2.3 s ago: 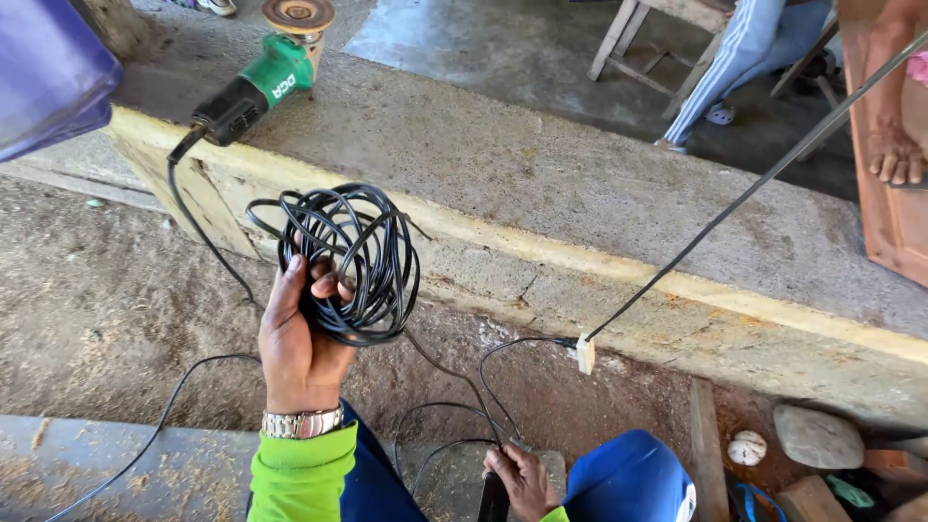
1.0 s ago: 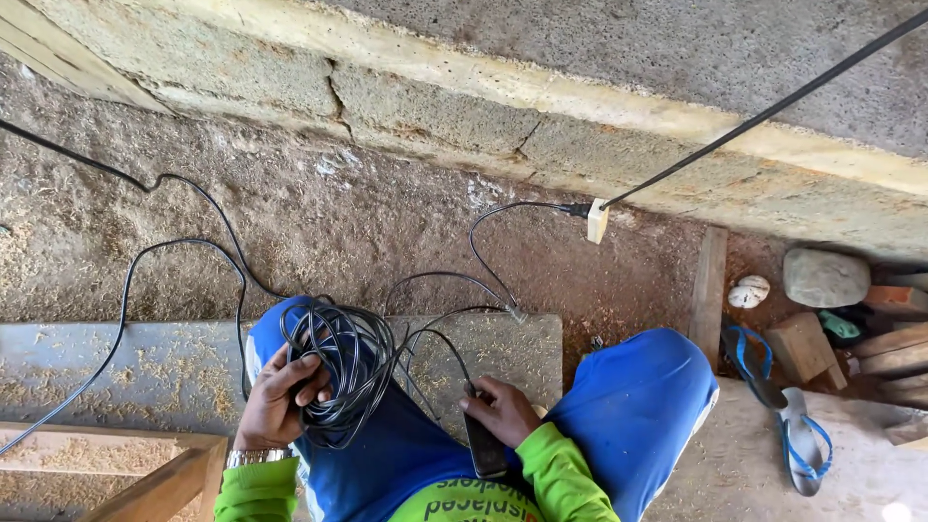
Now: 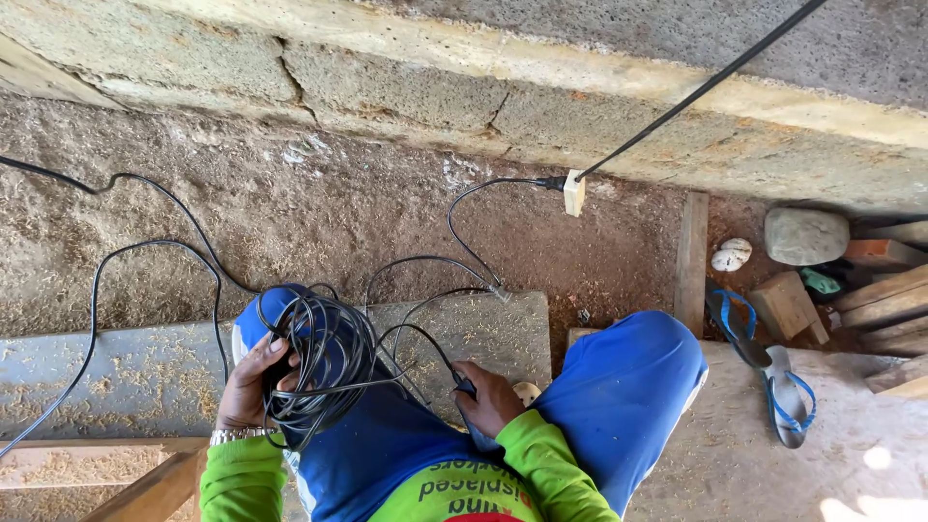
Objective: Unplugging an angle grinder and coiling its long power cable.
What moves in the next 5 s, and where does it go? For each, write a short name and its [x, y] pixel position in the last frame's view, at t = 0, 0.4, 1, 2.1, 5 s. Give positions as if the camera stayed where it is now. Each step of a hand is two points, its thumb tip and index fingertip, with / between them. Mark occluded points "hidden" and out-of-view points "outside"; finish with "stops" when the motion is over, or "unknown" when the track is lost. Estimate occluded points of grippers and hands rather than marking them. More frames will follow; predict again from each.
large coil of black cable: [319, 362] [322, 360] [424, 294] [405, 264] outside
black phone-shaped device: [477, 418] [478, 420] [481, 371] hidden hidden
left hand: [278, 342]/[292, 331] [282, 338]/[300, 322] [430, 329]/[418, 302] [381, 414]/[342, 373] [283, 441]/[278, 431]
right hand: [455, 396]/[455, 364] [455, 398]/[453, 366] [517, 340]/[493, 313] [418, 284]/[412, 238] unknown

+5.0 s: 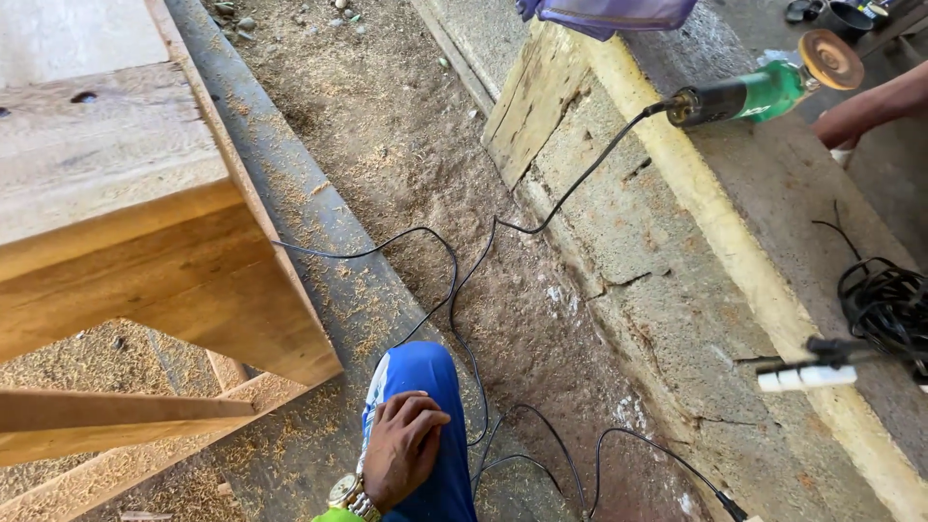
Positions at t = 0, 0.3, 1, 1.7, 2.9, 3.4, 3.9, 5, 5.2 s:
black extension cord with white socket block: hidden [807, 443] [615, 378] [595, 365] [539, 357] [544, 421] [550, 410] [553, 414] [553, 418]
pink plastic tie: hidden hidden [588, 376] [569, 351] [634, 382] [616, 404] [608, 407] [606, 415] [612, 420]
left hand: [438, 428]/[444, 419] [567, 462]/[573, 384] [413, 288]/[434, 299] [364, 283]/[365, 274] [537, 386]/[542, 379] [544, 411]/[555, 393] [552, 423]/[565, 396] [557, 431]/[563, 411] [556, 429]/[561, 418]

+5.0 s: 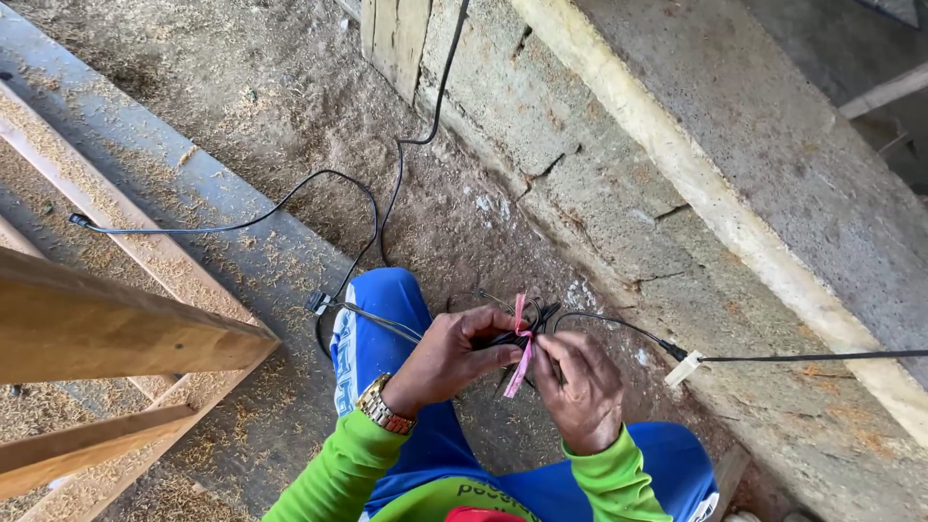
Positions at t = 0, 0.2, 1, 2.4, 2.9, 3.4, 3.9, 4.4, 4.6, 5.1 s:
black extension cord with white socket block: [510, 339] [512, 343] [518, 332] [522, 285] [550, 205] [560, 208] [554, 240] [518, 249] [561, 316] [537, 324]
pink plastic tie: [525, 339] [521, 344] [511, 343] [664, 399] stops
left hand: [516, 355]/[520, 333] [516, 353]/[521, 340] [503, 335]/[514, 323] [496, 305]/[510, 280] [304, 60]/[333, 28] outside [533, 45]/[586, 9] [816, 402]/[876, 424] [659, 515]/outside [547, 141]/[583, 130]
right hand: [537, 348]/[544, 338] [537, 346]/[543, 338] [539, 341]/[546, 327] [506, 316]/[495, 299] [742, 412]/[728, 404] [852, 432]/[805, 427] [638, 392]/[621, 385] [604, 346]/[566, 336] [716, 343]/[631, 324] [635, 444]/[648, 440]

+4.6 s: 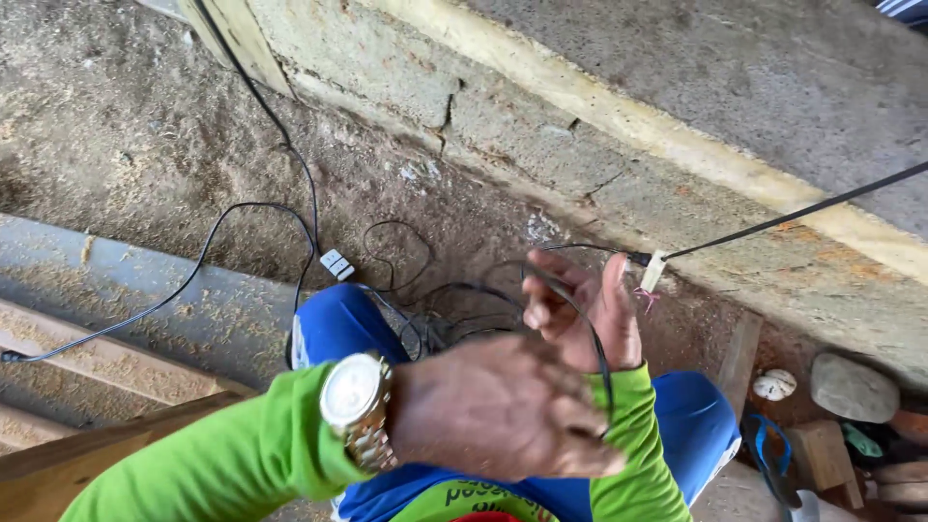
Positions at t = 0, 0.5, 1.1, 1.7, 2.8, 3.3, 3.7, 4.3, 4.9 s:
black extension cord with white socket block: [442, 297] [463, 295] [405, 257] [393, 270] [387, 263] [384, 263] [386, 261] [387, 272] [394, 270]
cream power strip: [654, 271] [654, 271] [654, 271] [641, 289] [567, 319] [554, 316] [556, 315] [636, 315] [766, 351]
left hand: [575, 462]/[625, 461] [323, 136]/[347, 111] [487, 293]/[475, 275] [504, 320]/[510, 306] [542, 343]/[543, 332] [543, 344]/[542, 336] [545, 343]/[544, 336] [475, 314]/[482, 306] [361, 254]/[335, 225]
right hand: [611, 256]/[528, 269] [620, 355]/[631, 347] [600, 342]/[595, 337] [630, 304]/[679, 281] [588, 341]/[583, 321] [574, 342]/[569, 327] [583, 340]/[580, 326] [648, 332]/[659, 324] [772, 367]/[792, 371]

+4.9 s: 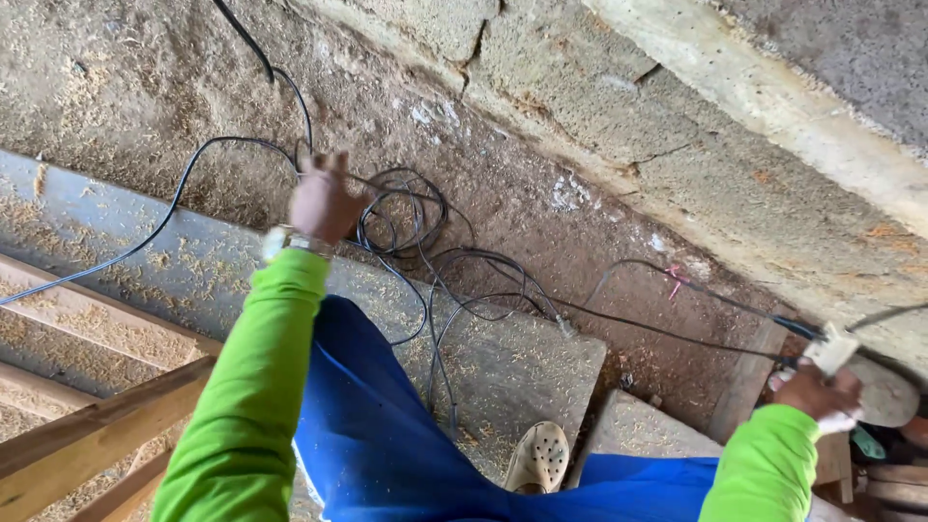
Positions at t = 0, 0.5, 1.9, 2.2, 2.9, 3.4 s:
black extension cord with white socket block: [403, 215] [420, 199] [416, 208] [424, 200] [379, 171] [397, 171]
cream power strip: [826, 352] [810, 330] [720, 285] stops
thin black cord with translucent plug: [558, 319] [558, 319] [558, 319] [570, 317] [537, 287] [498, 294]
left hand: [367, 193]/[339, 157] [450, 298]/[461, 276] [338, 236]/[337, 231] [369, 232]/[368, 218] [411, 233]/[422, 244] [463, 251]/[470, 264]
right hand: [809, 361]/[830, 367] [786, 343]/[790, 348] [579, 330]/[601, 317] [579, 345]/[583, 332] [546, 304]/[544, 290] [497, 311]/[510, 301]

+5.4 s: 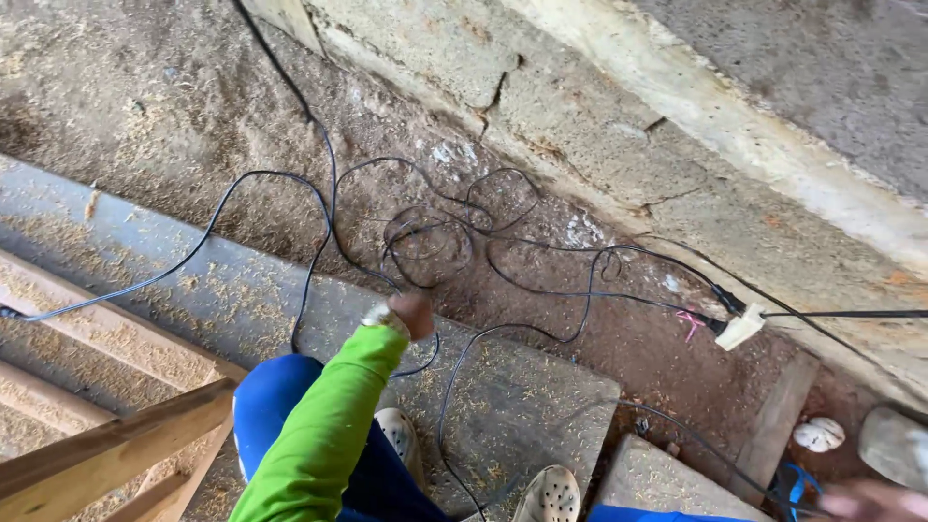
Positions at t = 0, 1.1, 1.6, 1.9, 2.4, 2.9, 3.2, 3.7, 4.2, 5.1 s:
angle grinder's black power cable: [355, 264] [215, 260] [304, 277] [343, 320] [229, 324] [417, 292] [415, 304] [312, 280] [276, 282] [268, 282]
left hand: [422, 293]/[417, 282] [164, 215]/[165, 188] [339, 310]/[347, 274] [499, 354]/[507, 333] outside [524, 394]/[514, 329] [534, 391]/[542, 341] [354, 340]/[346, 341] [496, 392]/[499, 383] [508, 360]/[504, 364]
right hand: [837, 480]/[844, 466] [543, 428]/[535, 416] unknown

